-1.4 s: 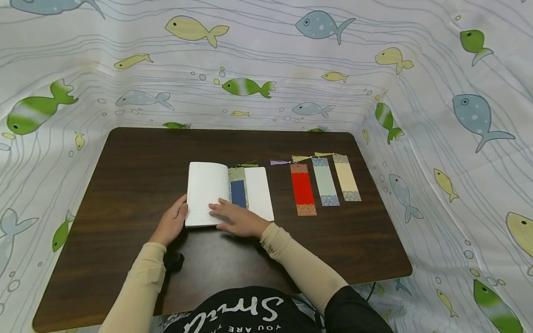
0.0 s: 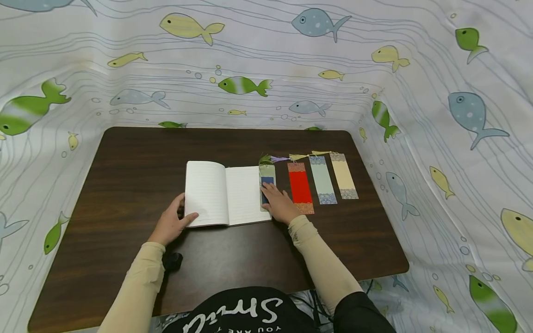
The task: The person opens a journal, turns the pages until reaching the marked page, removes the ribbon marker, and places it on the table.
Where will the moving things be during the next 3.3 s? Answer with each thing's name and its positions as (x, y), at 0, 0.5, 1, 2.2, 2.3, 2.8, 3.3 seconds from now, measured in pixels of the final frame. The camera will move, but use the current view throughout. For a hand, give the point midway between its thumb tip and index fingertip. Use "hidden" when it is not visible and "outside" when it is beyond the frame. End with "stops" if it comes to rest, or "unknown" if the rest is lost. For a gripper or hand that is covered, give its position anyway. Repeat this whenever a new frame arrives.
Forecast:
brown-covered journal: (227, 194) (228, 194) (227, 193) (248, 190) stops
left hand: (185, 203) (185, 204) (185, 203) (235, 196) (240, 203) (244, 213) (242, 214)
right hand: (255, 197) (267, 198) (269, 198) (258, 198) (259, 197) (262, 189) (261, 190)

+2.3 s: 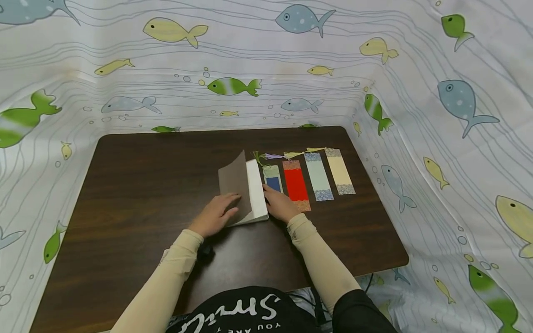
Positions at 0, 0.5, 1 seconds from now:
left hand: (234, 203) (238, 214) (237, 215)

